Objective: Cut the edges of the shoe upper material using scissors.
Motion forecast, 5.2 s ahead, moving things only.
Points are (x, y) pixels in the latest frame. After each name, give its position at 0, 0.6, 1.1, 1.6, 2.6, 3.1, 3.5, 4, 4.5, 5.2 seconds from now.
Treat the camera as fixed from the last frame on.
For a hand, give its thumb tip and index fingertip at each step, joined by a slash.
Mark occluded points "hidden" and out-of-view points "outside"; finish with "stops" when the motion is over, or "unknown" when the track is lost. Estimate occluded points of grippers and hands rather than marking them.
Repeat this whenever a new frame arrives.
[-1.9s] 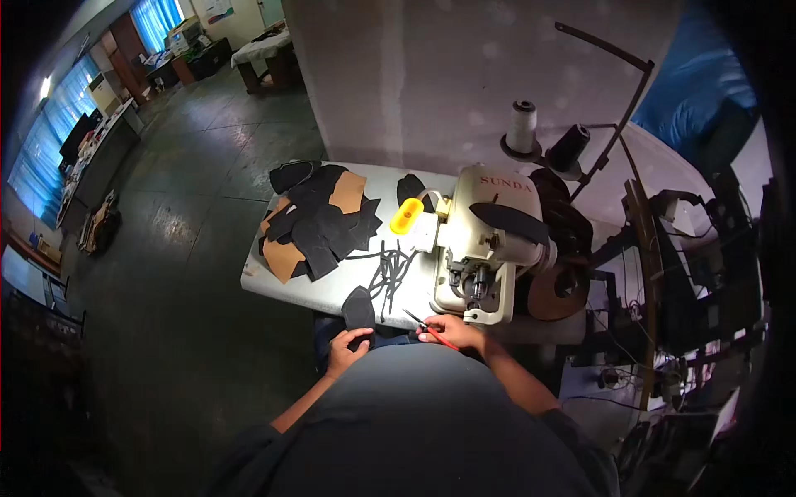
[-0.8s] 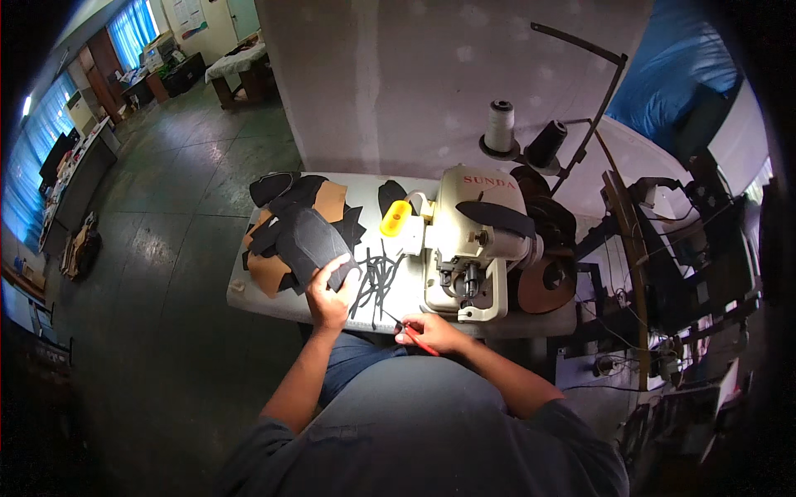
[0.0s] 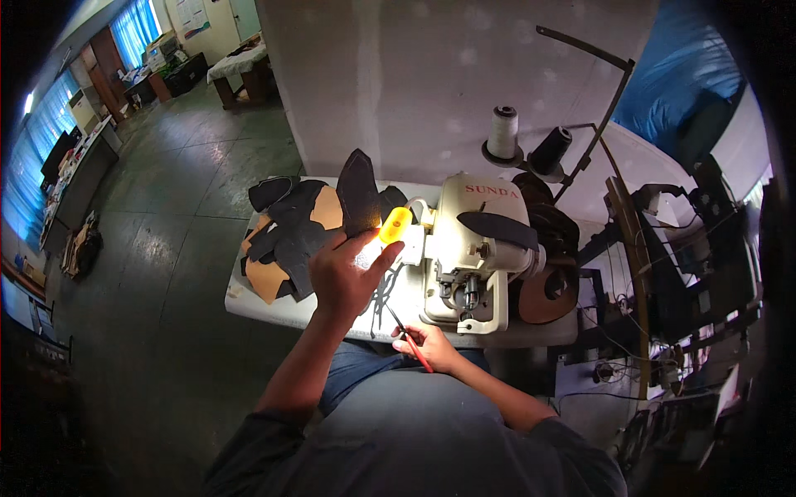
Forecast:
black shoe upper piece: (358, 199) (384, 192) (376, 182) (346, 275) (370, 270) (371, 272) (372, 272) (370, 269) (370, 268) (379, 272)
left hand: (400, 248)/(374, 231) (411, 232)/(388, 223) (413, 229)/(386, 217) (366, 295)/(362, 277) (385, 297)/(384, 280) (387, 299)/(385, 282) (390, 300)/(384, 277) (389, 297)/(382, 273) (391, 298)/(383, 273) (398, 305)/(389, 275)
right hand: (394, 346)/(395, 339) (396, 338)/(397, 332) (397, 334)/(397, 329) (397, 323)/(394, 325) (389, 325)/(391, 329) (391, 325)/(391, 328) (390, 324)/(393, 328) (390, 323)/(393, 331) (391, 322)/(395, 331) (392, 323)/(391, 323)

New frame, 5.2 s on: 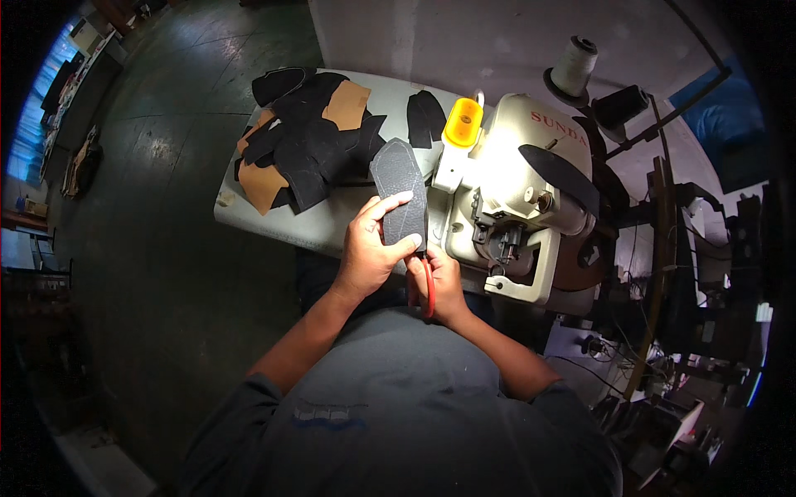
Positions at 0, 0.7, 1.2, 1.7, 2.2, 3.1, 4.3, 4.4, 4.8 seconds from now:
black shoe upper piece: (400, 194) (393, 194) (398, 200) (397, 200) (388, 202) (397, 213) (394, 219) (394, 224) (394, 227)
left hand: (417, 238)/(412, 199) (404, 218)/(401, 191) (410, 223)/(404, 184) (409, 223)/(403, 184) (400, 219)/(390, 184) (409, 234)/(404, 194) (406, 241)/(401, 201) (404, 246)/(402, 206) (405, 250)/(402, 209)
right hand: (406, 257)/(404, 255) (403, 260)/(400, 262) (403, 263)/(399, 251) (403, 266)/(399, 256) (400, 262)/(423, 229) (407, 262)/(402, 242) (408, 259)/(399, 244) (408, 259)/(398, 245) (406, 259)/(399, 254)

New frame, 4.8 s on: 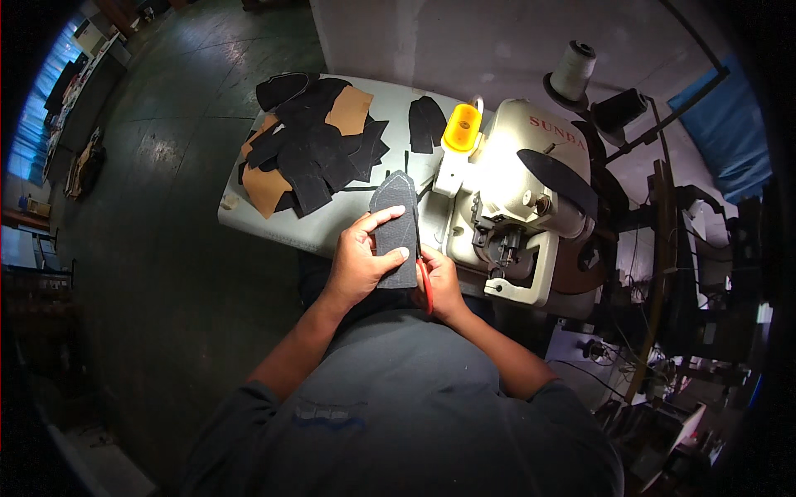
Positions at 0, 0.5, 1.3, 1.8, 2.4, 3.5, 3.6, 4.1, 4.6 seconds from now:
black shoe upper piece: (396, 230) (396, 238) (395, 243) (397, 248) (401, 261) (362, 232) (361, 237) (366, 248) (366, 252)
red-handled scissors: (422, 261) (421, 262) (421, 261) (423, 264) (425, 265) (413, 234) (409, 242) stops
left hand: (406, 253)/(403, 212) (407, 262)/(405, 221) (400, 232)/(398, 201) (404, 241)/(402, 209) (409, 251)/(409, 217) (371, 220)/(384, 201) (371, 228)/(385, 207) (378, 237)/(393, 210) (377, 240)/(392, 213)
right hand: (408, 262)/(401, 257) (407, 260)/(399, 250) (407, 263)/(397, 249) (410, 265)/(399, 252) (408, 262)/(404, 258) (397, 232)/(395, 238) (394, 244)/(391, 246) stops

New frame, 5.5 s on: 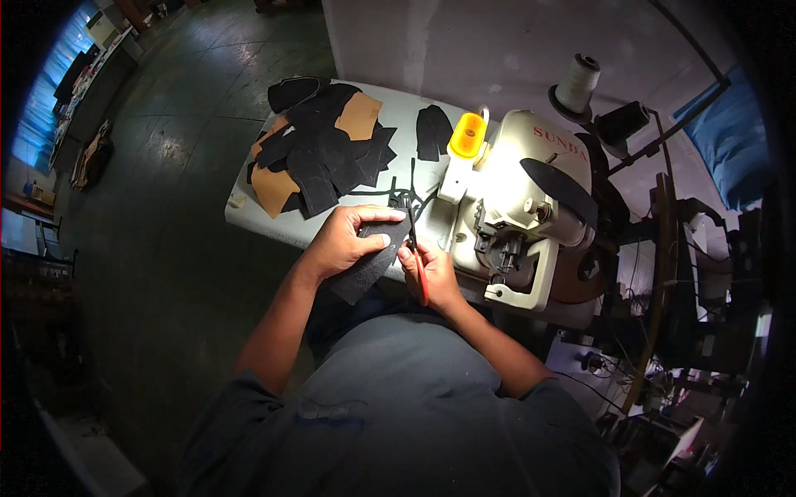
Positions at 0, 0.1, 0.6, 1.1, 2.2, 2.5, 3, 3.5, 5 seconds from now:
black shoe upper piece: (371, 255) (371, 253) (369, 255) (362, 232) (329, 226) (328, 222) (334, 218) (333, 214) (345, 198)
red-handled scissors: (415, 251) (417, 248) (424, 230) (413, 222) (397, 253) (396, 252) (401, 250) stops
left hand: (386, 244)/(402, 219) (386, 240)/(403, 219) (380, 265)/(389, 223) (365, 243)/(388, 248) (371, 228)/(365, 221) (373, 225)/(366, 222) (383, 225)/(376, 220) (380, 225)/(373, 218) (390, 217)/(386, 215)
right hand: (398, 248)/(400, 256) (401, 246)/(402, 254) (397, 242)/(407, 230) (391, 232)/(396, 221) (382, 256)/(376, 246) (379, 257)/(375, 247) (382, 254)/(380, 246) (384, 257)/(380, 247) (391, 250)/(385, 254)

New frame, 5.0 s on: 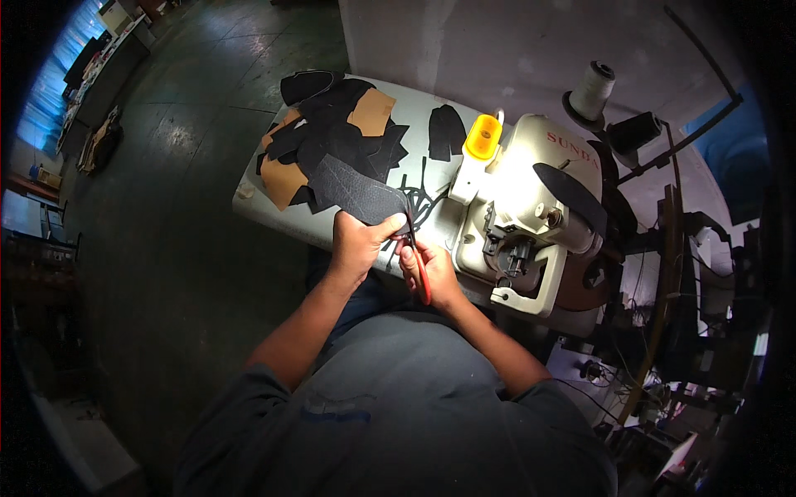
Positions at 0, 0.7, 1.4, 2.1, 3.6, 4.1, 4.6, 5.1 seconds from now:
black shoe upper piece: (356, 194) (355, 192) (364, 190) (373, 193) (395, 189) (396, 190) (400, 197) (397, 199)
left hand: (401, 215)/(396, 212) (398, 218)/(392, 213) (399, 226)/(394, 222) (399, 236)/(392, 226) (404, 218)/(396, 188) (401, 222)/(397, 190) (408, 230)/(406, 199) (398, 213)/(400, 197)

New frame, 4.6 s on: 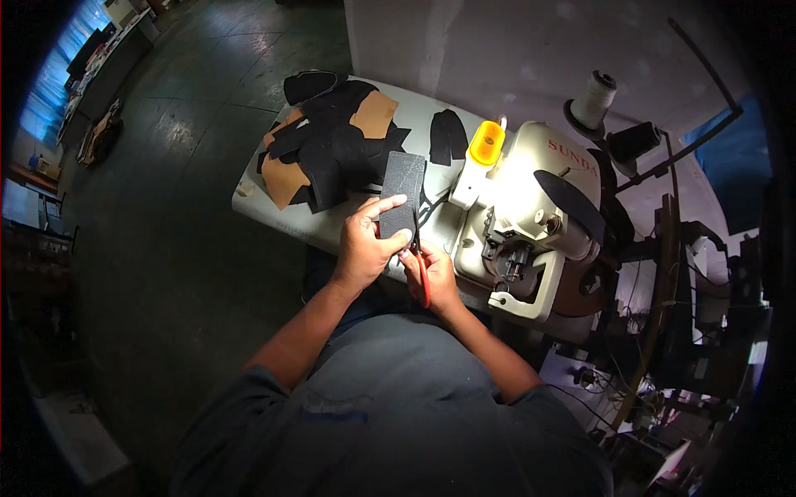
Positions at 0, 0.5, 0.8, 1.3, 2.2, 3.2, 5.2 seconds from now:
black shoe upper piece: (400, 200) (397, 201) (396, 204) (400, 209) (406, 218) (410, 227) (411, 228)
red-handled scissors: (419, 252) (420, 251) (418, 253) (421, 257) (423, 261) (425, 275) (427, 228)
left hand: (407, 233)/(406, 202) (398, 215)/(400, 199) (399, 213)/(401, 185) (403, 221)/(405, 190) (412, 230)/(407, 198) (416, 239)/(411, 207) (415, 209)/(416, 193)
right hand: (401, 254)/(398, 255) (400, 252)/(401, 259) (399, 252)/(400, 260) (402, 254)/(396, 249) (408, 258)/(397, 243) (402, 255)/(400, 242) (406, 228)/(405, 214)

